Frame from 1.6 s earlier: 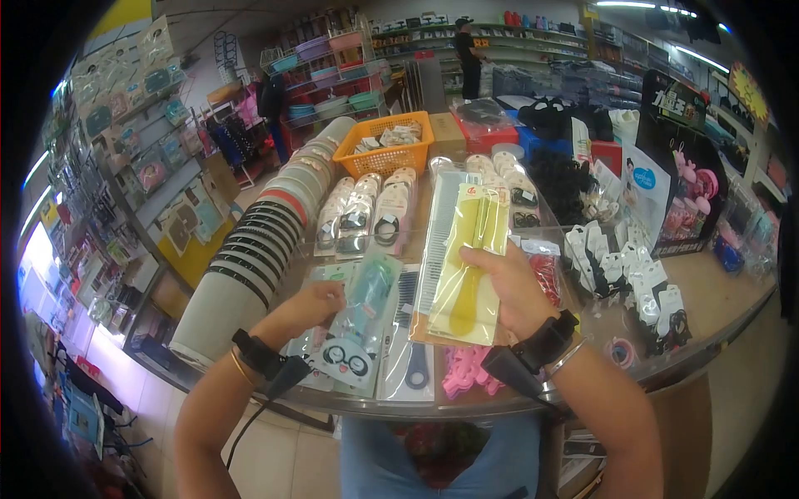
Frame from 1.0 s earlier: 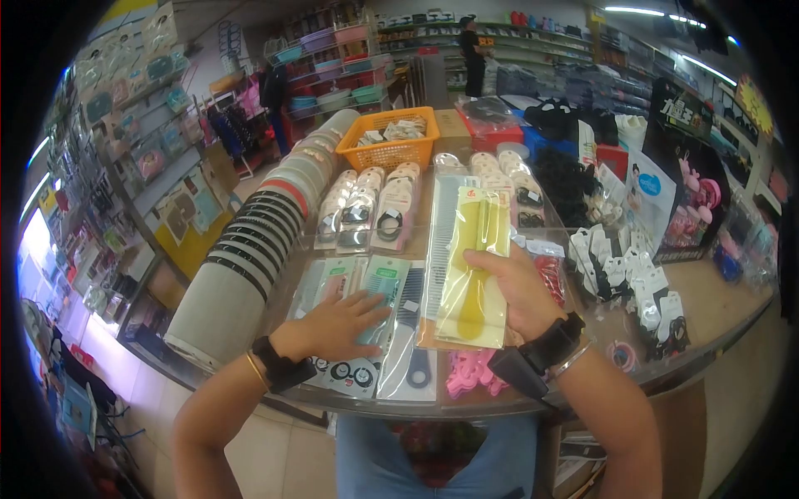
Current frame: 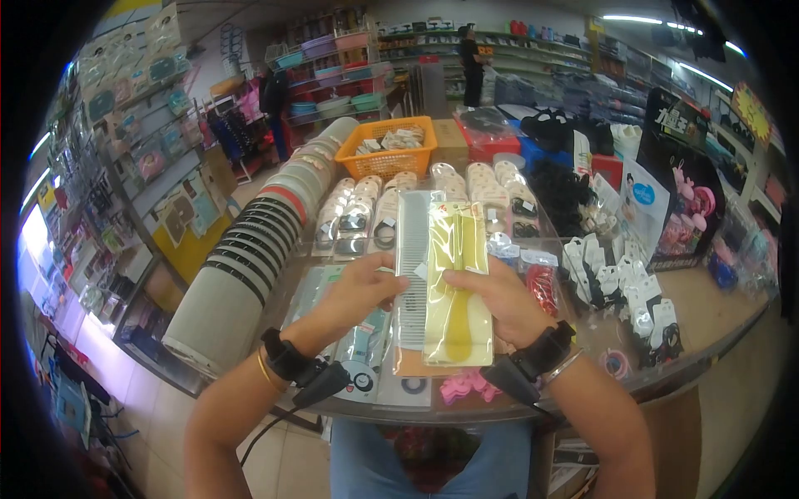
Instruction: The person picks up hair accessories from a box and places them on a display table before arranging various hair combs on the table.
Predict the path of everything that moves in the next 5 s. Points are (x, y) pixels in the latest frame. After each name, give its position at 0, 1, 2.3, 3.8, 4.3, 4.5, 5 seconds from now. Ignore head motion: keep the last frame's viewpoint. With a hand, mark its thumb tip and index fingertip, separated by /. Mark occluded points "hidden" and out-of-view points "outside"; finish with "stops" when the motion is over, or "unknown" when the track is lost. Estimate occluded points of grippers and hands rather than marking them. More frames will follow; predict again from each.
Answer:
grey comb in clear package: (413, 279) (409, 332) stops
yellow comb set in cream package: (457, 284) (470, 279) (368, 272) (308, 304) stops
left hand: (406, 281)/(406, 277) (392, 346)/(378, 331) (364, 319)/(362, 276) (387, 372)/(386, 340) (392, 363)/(385, 340) (391, 360)/(381, 338) (393, 356)/(383, 340)
right hand: (451, 272)/(443, 257) (465, 263)/(457, 252) (448, 273)/(441, 264) (641, 453)/(637, 454) (576, 453)/(571, 471) (574, 447)/(574, 472) (571, 443)/(573, 464)

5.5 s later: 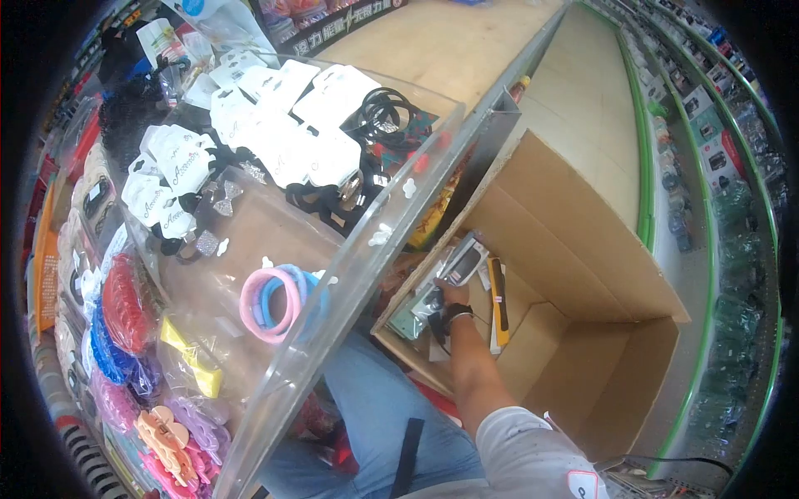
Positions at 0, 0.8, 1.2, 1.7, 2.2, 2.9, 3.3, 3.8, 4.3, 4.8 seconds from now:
bunch of packaged combs: (439, 287) (511, 324) (511, 391) outside (510, 494) outside outside outside outside outside
black comb in cream package: hidden hidden hidden (390, 435) (339, 470) outside (250, 485) (171, 475) (199, 467) (192, 480)
wide black comb in white package: (458, 268) (538, 298) (565, 334) (496, 477) outside outside outside outside outside outside
left hand: outside/(150, 493) outside unknown
right hand: (435, 281)/(450, 273) (520, 310)/(523, 295) (534, 375)/(527, 329) outside/(461, 434) (537, 423)/(493, 430) outside outside/(346, 493) outside outside outside

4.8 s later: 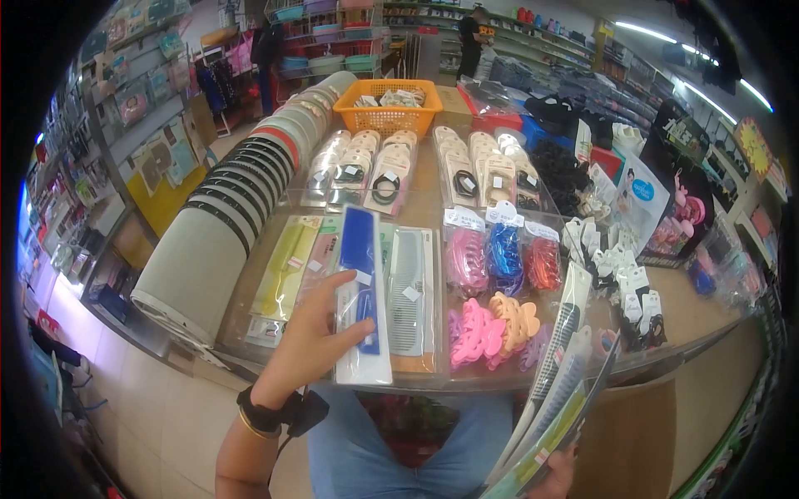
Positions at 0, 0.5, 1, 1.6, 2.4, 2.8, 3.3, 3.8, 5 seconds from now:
bunch of packaged combs: (556, 402) (554, 403) (553, 403) (531, 400) (509, 417) (526, 418) (544, 414) (537, 416) (502, 401)
blue comb in white package: (360, 289) (340, 277) (345, 283) (366, 274) stops
black comb in cream package: (556, 352) (554, 352) (552, 350) (514, 335) (462, 357) (425, 334) (373, 285) (378, 276) (378, 289)
wide black comb in white package: (594, 397) (591, 397) (592, 397) (569, 384) (554, 404) (571, 406) (586, 399) (579, 400) (541, 404)
left hand: (364, 323)/(351, 276) (343, 321)/(339, 284) (347, 329)/(344, 307) (447, 473)/(451, 441) (445, 461)/(436, 449) (411, 436)/(404, 424) (359, 330)/(364, 286) (370, 337)/(375, 320) (477, 492)/(474, 465)
right hand: (556, 453)/(564, 424) (548, 456)/(556, 421) (546, 458)/(553, 420) (522, 459)/(523, 420) (484, 486)/(503, 435) (509, 469)/(529, 426) (535, 463)/(545, 423) (525, 465)/(535, 428) (489, 453)/(505, 420)

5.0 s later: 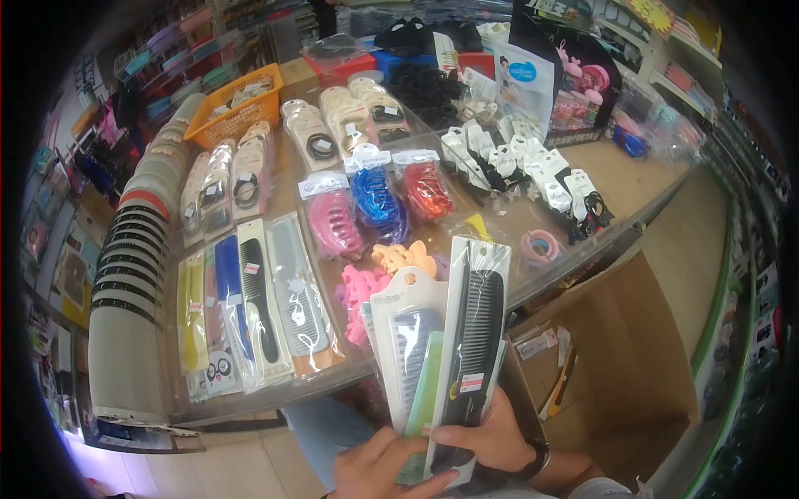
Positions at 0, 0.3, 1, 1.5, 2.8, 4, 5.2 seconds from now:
bunch of packaged combs: (424, 368) (420, 371) (477, 378) (504, 373) (449, 385) (482, 374) (480, 374)
wide black comb in white package: (472, 356) (469, 361) (371, 343) (256, 290) (298, 286) stops
pale comb in white package: hidden hidden hidden hidden (398, 364) (169, 330) (168, 320)
left hand: (445, 474)/(422, 449) (427, 456)/(412, 450) (353, 441)/(314, 396) (252, 353)/(226, 309) (422, 460)/(422, 438) (179, 357)/(161, 328) (228, 384)/(210, 361)
right hand: (433, 431)/(439, 387) (456, 415)/(454, 373) (485, 407)/(490, 366) (512, 398)/(515, 361) (462, 415)/(458, 366) (497, 392)/(487, 362) (493, 395)/(483, 367)

